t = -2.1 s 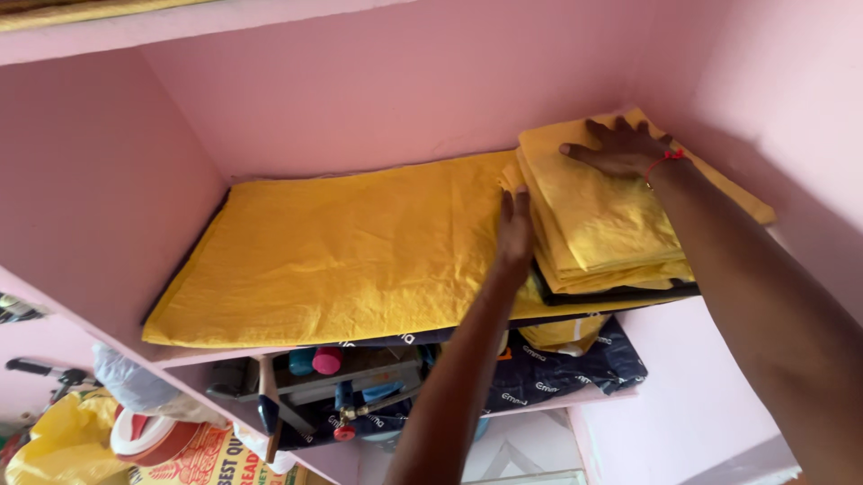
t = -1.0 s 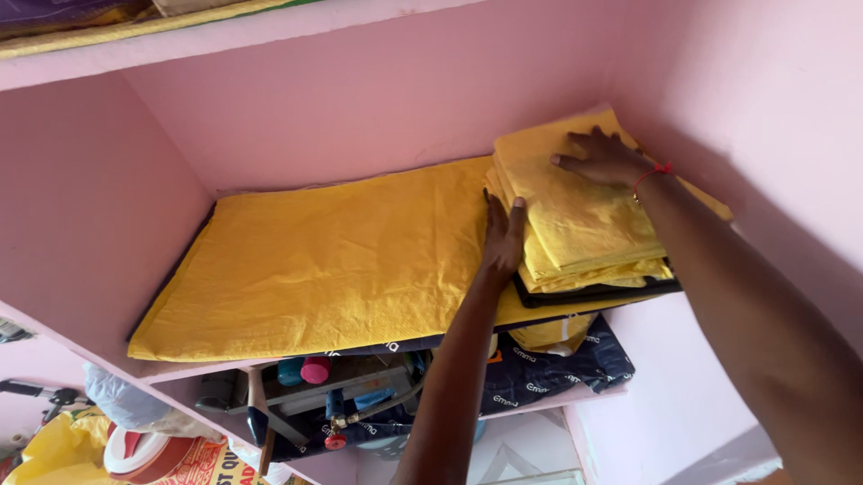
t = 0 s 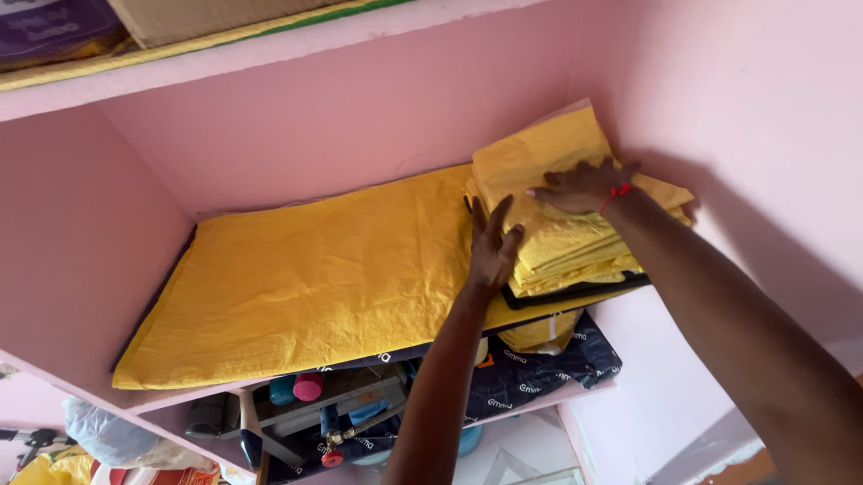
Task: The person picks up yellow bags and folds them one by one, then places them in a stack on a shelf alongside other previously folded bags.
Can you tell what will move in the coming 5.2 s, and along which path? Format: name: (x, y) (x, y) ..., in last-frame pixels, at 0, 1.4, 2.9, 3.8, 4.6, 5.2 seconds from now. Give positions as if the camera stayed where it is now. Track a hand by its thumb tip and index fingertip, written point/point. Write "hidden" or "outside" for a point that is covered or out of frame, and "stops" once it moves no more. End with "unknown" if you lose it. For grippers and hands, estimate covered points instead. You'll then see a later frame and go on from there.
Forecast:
left hand: (521, 223)/(507, 194) (521, 215)/(498, 186) outside outside outside outside
right hand: (529, 198)/(547, 170) (558, 112)/(564, 98) outside outside outside outside

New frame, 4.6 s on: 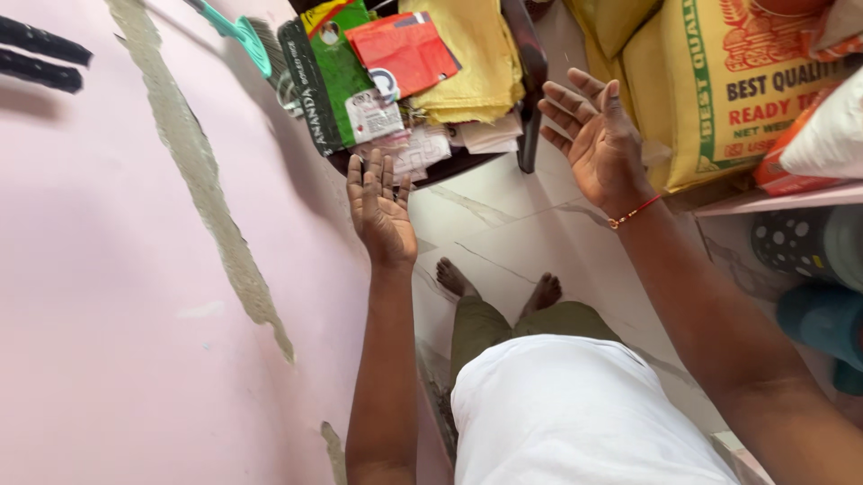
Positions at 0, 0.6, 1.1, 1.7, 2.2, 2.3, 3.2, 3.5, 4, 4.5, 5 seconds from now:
yellow woven bag: (467, 57) (467, 57) (467, 57) (467, 57) outside outside outside outside (345, 15) (347, 25) (365, 41)
left hand: (370, 176)/(356, 153) (387, 104)/(377, 91) (400, 106)/(391, 97) (425, 116)/(414, 107) (426, 122)/(418, 113) (426, 123)/(417, 114) (421, 121)/(414, 113) (412, 108)/(412, 103) (403, 142)/(399, 137) (394, 148)/(385, 132) (417, 160)/(413, 138)
right hand: (619, 80)/(573, 68) (559, 30)/(532, 31) (510, 67)/(503, 67) (475, 99)/(488, 93) (461, 98)/(480, 98) (460, 102)/(474, 105) (464, 66)/(470, 60) (449, 83)/(450, 83) (416, 164)/(412, 159) (444, 135)/(471, 125) (477, 140)/(482, 150)

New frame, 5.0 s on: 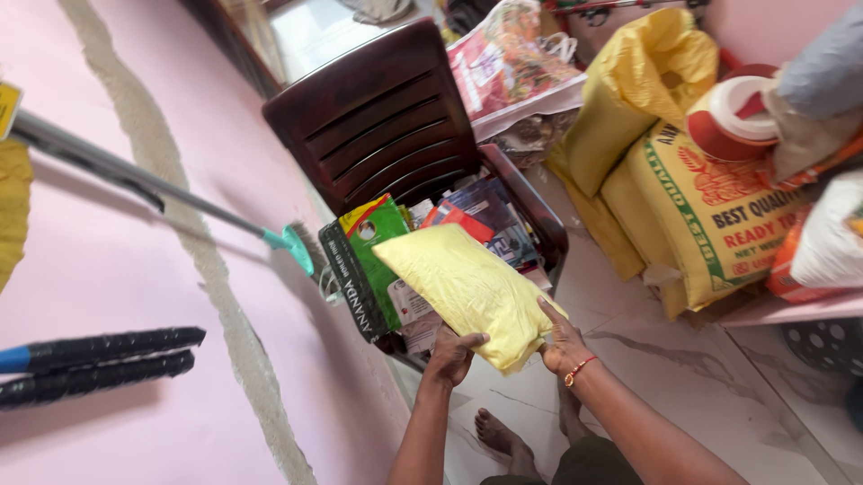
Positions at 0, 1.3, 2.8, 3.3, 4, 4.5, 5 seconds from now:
yellow woven bag: (465, 291) (831, 323) (500, 310) (391, 263) (412, 247) (449, 229) (586, 171)
left hand: (485, 336)/(472, 308) (616, 312)/(597, 273) (397, 254)/(403, 236) (254, 293)/(263, 277) (285, 281)/(296, 264) (332, 259)/(331, 248) (357, 250)/(358, 236)
right hand: (539, 300)/(540, 302) (791, 360)/(768, 334) (548, 265)/(546, 256) (550, 248)/(554, 245) (555, 264)/(563, 248) (567, 239)/(555, 201) (652, 74)/(652, 20)

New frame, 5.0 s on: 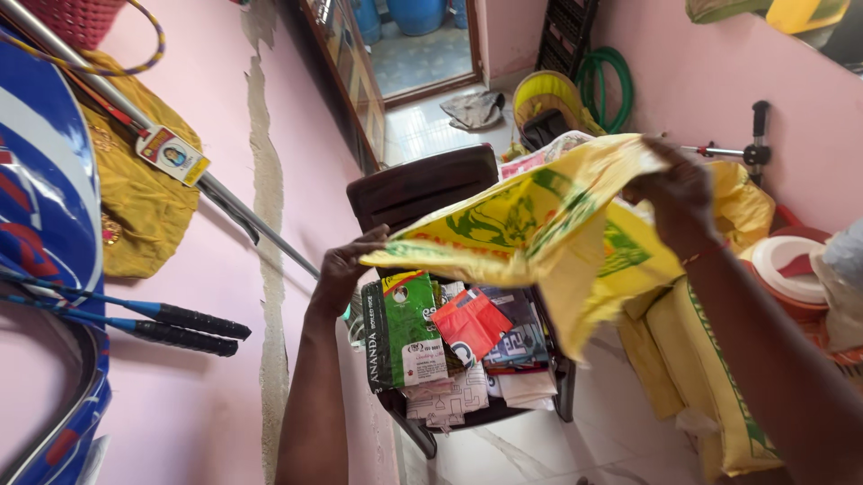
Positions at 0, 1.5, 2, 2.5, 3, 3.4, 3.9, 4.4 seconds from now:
yellow woven bag: (539, 226) (536, 248) (518, 233) (476, 247) (465, 246) (457, 243) (451, 225) (471, 237)
left hand: (378, 254)/(382, 244) (514, 233)/(512, 223) (470, 208)/(468, 214) (440, 199)/(438, 206) (424, 193)/(425, 201) (425, 200)/(419, 191) (410, 201)/(386, 190) (429, 227)/(411, 200)
right hand: (634, 177)/(640, 138) (600, 82)/(607, 76) (557, 137)/(582, 102) (505, 263)/(522, 262) (508, 269)/(524, 269) (522, 264)/(531, 260) (535, 245)/(540, 236) (538, 157)/(540, 136)

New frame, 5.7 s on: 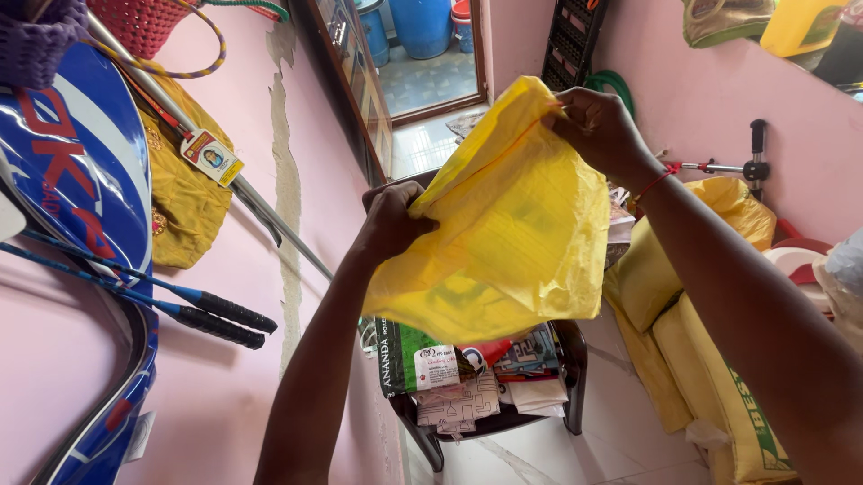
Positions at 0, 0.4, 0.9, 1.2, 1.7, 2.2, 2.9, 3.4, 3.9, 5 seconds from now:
yellow woven bag: (502, 226) (498, 209) (496, 187) (505, 184) (512, 216) (482, 244) (461, 230) (490, 208) (590, 284) (527, 268)
left hand: (439, 226)/(426, 211) (411, 196)/(402, 186) (388, 196)/(388, 199) (382, 166)/(379, 188) (417, 89)/(400, 68) (473, 87)/(466, 89) (348, 117)/(327, 135) (301, 132)/(285, 142) (446, 292)/(471, 315) (372, 256)/(361, 236)
right hand: (545, 124)/(540, 108) (580, 196)/(586, 179) (602, 124)/(617, 113) (619, 126)/(619, 123) (580, 160)/(595, 150) (536, 163)/(545, 101) (589, 207)/(585, 200) (615, 168)/(620, 157) (642, 109)/(639, 99) (646, 173)/(685, 160)

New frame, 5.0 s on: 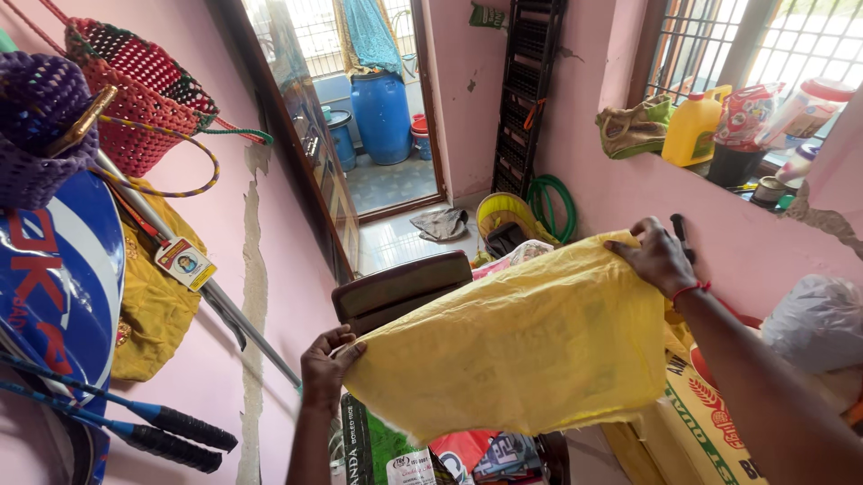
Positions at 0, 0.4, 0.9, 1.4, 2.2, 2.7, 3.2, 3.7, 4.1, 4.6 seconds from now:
yellow woven bag: (519, 344) (495, 366) (485, 350) (497, 371) (435, 359) (432, 362) (416, 357) (449, 356) (453, 345) (447, 340)
left hand: (363, 347)/(349, 327) (361, 373)/(358, 359) (350, 337)/(352, 337) (369, 360)/(355, 350) (364, 381)/(332, 373) (368, 407)/(364, 401) (378, 379)/(377, 367) (460, 364)/(439, 331) (487, 381)/(480, 357) (428, 385)/(417, 365)
right hand: (609, 245)/(638, 232) (613, 300)/(603, 277) (608, 270)/(609, 259) (597, 287)/(597, 263) (462, 378)/(451, 354) (450, 414)/(442, 389) (445, 414)/(429, 393) (462, 384)/(451, 385) (498, 356)/(492, 358) (478, 352)/(480, 343)

